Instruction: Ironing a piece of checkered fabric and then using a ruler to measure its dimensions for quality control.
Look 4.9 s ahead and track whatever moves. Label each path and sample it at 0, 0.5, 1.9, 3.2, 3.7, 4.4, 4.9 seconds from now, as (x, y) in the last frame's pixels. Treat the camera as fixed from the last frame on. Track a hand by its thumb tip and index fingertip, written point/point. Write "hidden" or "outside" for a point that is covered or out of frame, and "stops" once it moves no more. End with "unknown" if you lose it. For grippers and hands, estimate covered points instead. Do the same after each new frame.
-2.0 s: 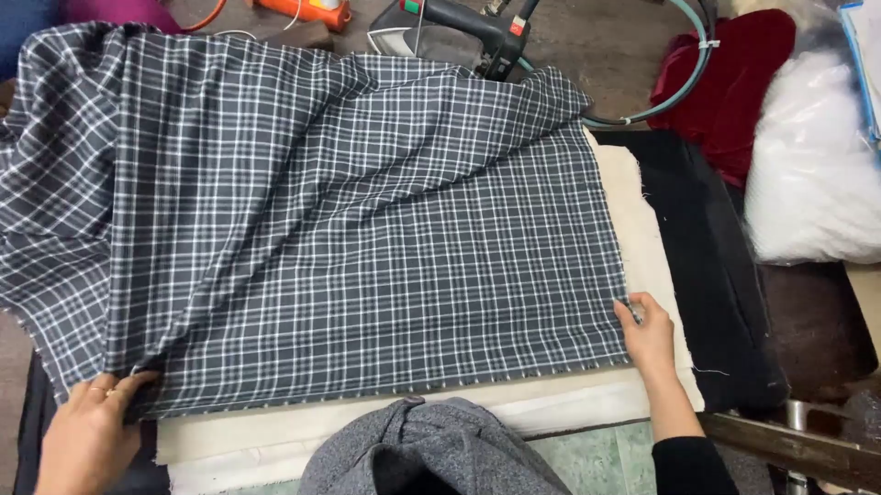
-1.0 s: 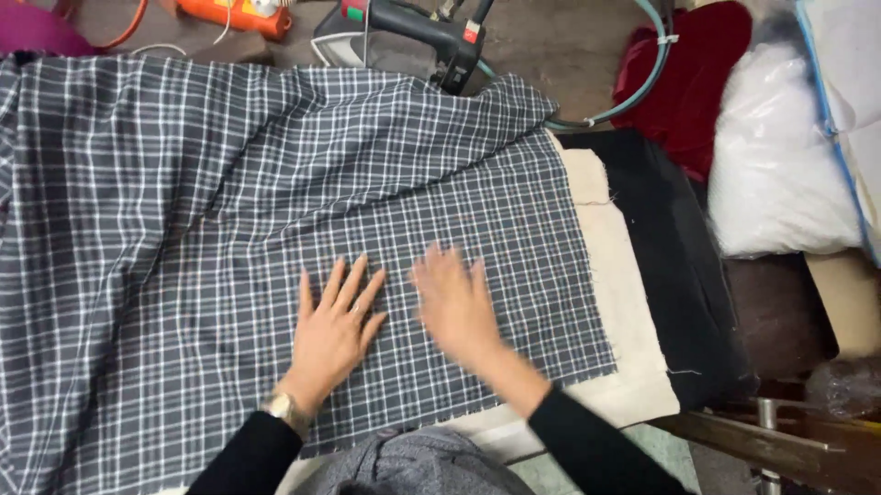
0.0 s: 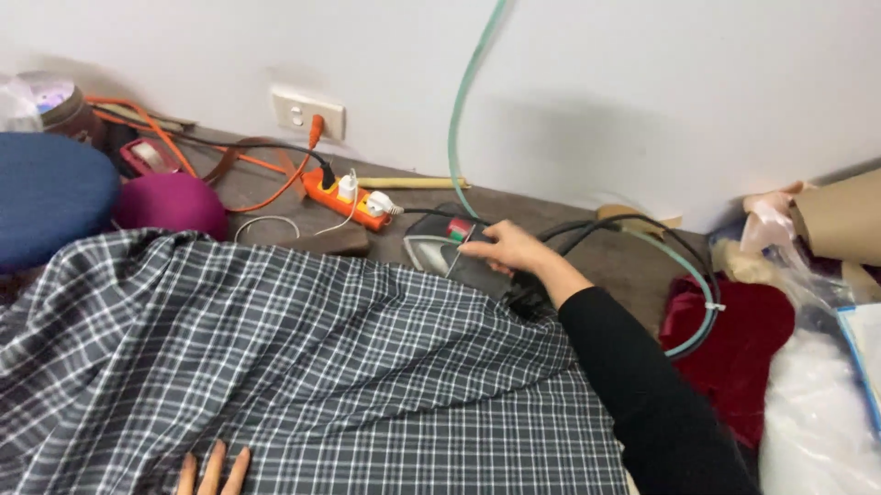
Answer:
gray and white checkered fabric: (282, 378) (282, 378) (282, 378) (282, 378) (282, 378) (282, 378) (264, 375)
steam iron with black handle: (475, 257) (571, 372) outside outside outside outside outside
right hand: (460, 247)/(489, 257) (590, 363)/(613, 371) outside outside outside outside outside

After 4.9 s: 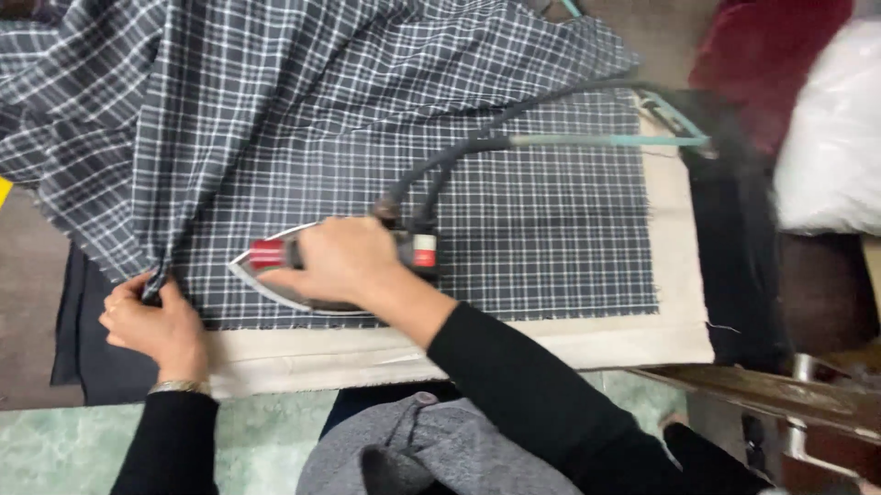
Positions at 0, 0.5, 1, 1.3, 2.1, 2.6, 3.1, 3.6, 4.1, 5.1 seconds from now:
steam iron with black handle: (330, 267) (465, 264) (675, 265) (617, 250) (290, 204) (491, 175) (667, 169) (599, 145) (399, 155) (560, 220)
left hand: (163, 279)/(148, 276) (192, 264)/(160, 244) (437, 254)/(428, 211) (373, 246)/(354, 204) (230, 273)/(207, 221) (228, 271)/(207, 225) (417, 185)/(427, 141) (315, 143)/(315, 109) (226, 243)/(220, 205) (334, 225)/(319, 181)
right hand: (256, 281)/(325, 275) (419, 276)/(462, 269) (658, 240)/(688, 257) (598, 221)/(638, 248) (234, 192)/(302, 195) (452, 148)/(496, 166) (661, 120)/(687, 155) (572, 118)/(609, 144) (357, 145)/(412, 147) (540, 190)/(574, 212)

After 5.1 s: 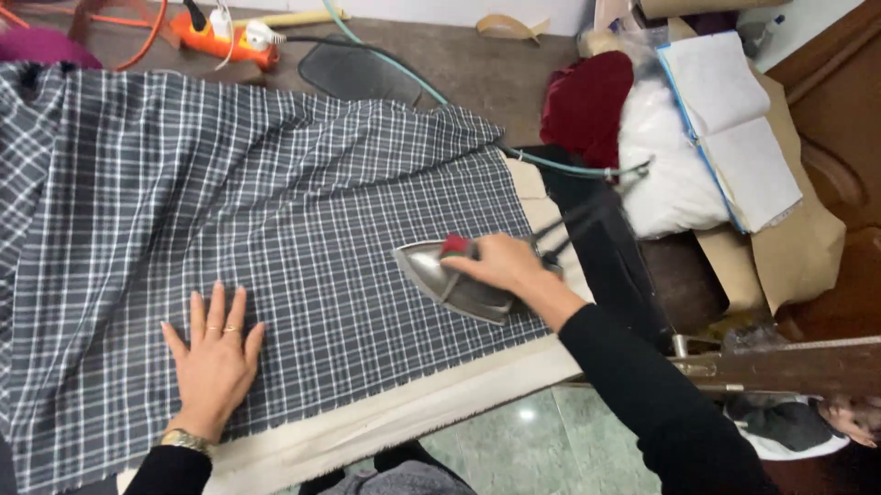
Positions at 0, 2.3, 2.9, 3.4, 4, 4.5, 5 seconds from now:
gray and white checkered fabric: (241, 254) (281, 347) (238, 329) (251, 309) (302, 285) (290, 292) (279, 285)
steam iron with black handle: (465, 279) (590, 233) stops
left hand: (261, 329)/(239, 290) outside (179, 482)/(171, 454) (210, 296)/(164, 267) (32, 215)/(27, 225) (56, 150)/(51, 138) (179, 268)/(194, 208)
right hand: (442, 260)/(476, 270) (649, 399)/(640, 388) (560, 313)/(557, 320) (499, 200)/(510, 190) (598, 85)/(606, 82) (506, 124)/(517, 124) (518, 128)/(523, 134)

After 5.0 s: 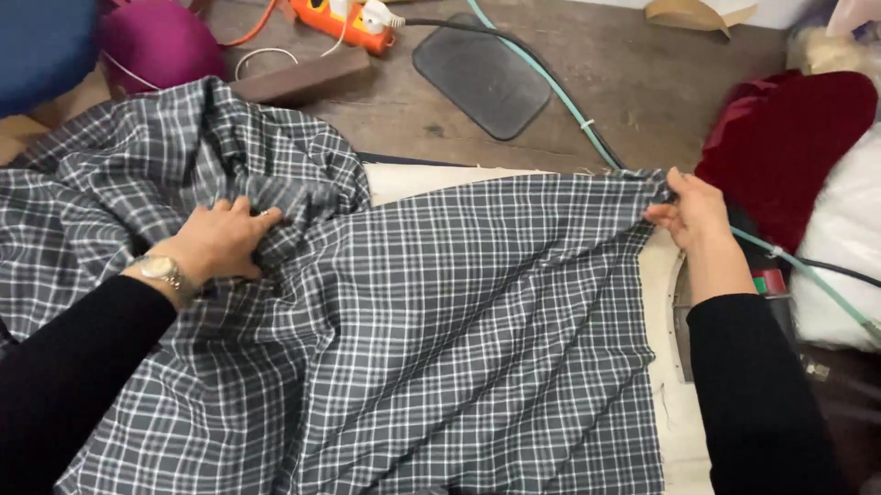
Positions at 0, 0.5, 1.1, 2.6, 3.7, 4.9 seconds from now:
gray and white checkered fabric: (344, 316) (342, 286) (354, 307) stops
steam iron with black handle: (736, 316) (736, 316) (736, 316) (736, 316) (736, 316) (744, 343)
left hand: (255, 279)/(278, 216) (144, 131)/(145, 88) (200, 383)/(195, 335) (256, 458)/(242, 458) (310, 331)/(315, 295) (225, 409)/(207, 385)
right hand: (668, 171)/(671, 175) (681, 114)/(683, 115) (630, 328)/(631, 332) (671, 357)/(676, 356) (556, 300)/(554, 283) (749, 291)/(764, 333)

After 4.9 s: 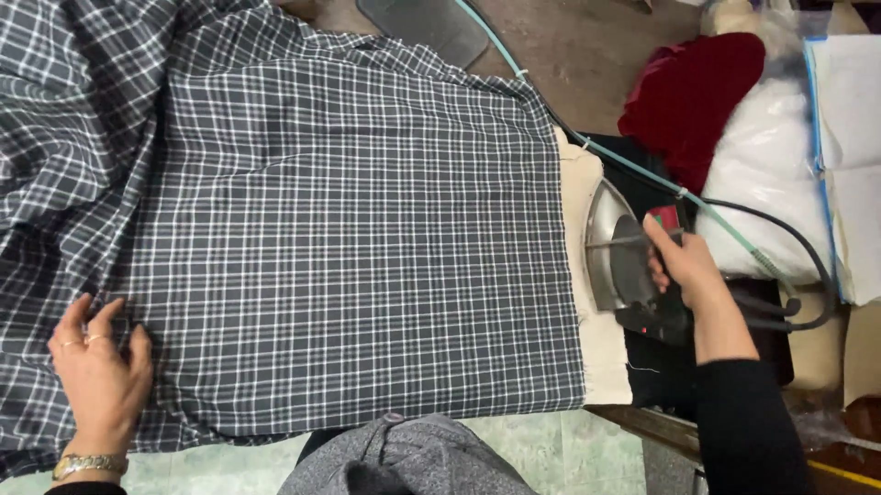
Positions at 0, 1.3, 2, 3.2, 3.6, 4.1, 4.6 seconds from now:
steam iron with black handle: (637, 264) (252, 253) (569, 232) (235, 342) (444, 303) (644, 275) (652, 267)
left hand: (136, 329)/(116, 303) (125, 306)/(118, 262) (273, 247)/(267, 210) (24, 350)/(4, 324) (168, 319)/(133, 287) (166, 312)/(132, 291) (149, 315)/(87, 310)
right hand: (642, 216)/(654, 254) (158, 242)/(231, 237) (549, 193)/(575, 217) (125, 378)/(210, 343) (406, 296)/(441, 305) (648, 228)/(677, 262) (568, 303)/(586, 298)

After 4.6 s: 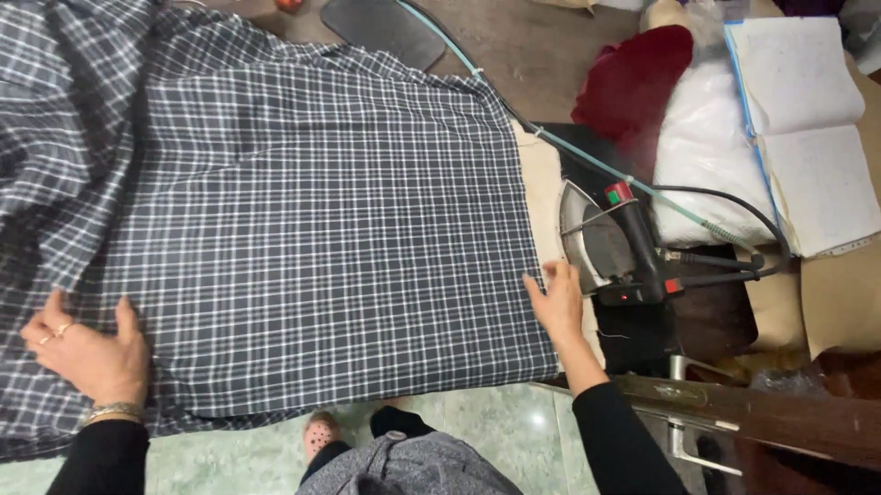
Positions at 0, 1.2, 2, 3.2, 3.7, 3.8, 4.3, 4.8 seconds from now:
gray and white checkered fabric: (268, 227) (175, 253) (193, 233) (229, 213) (258, 200) (260, 209) (246, 187) (246, 226)
left hand: (120, 300)/(58, 294) (115, 375)/(123, 353) outside unknown
right hand: (529, 275)/(547, 269) (491, 244)/(492, 257) (382, 42)/(373, 47) (542, 3)/outside (500, 132)/(503, 129) (507, 187)/(516, 186) (510, 293)/(537, 305) (567, 310)/(566, 328)

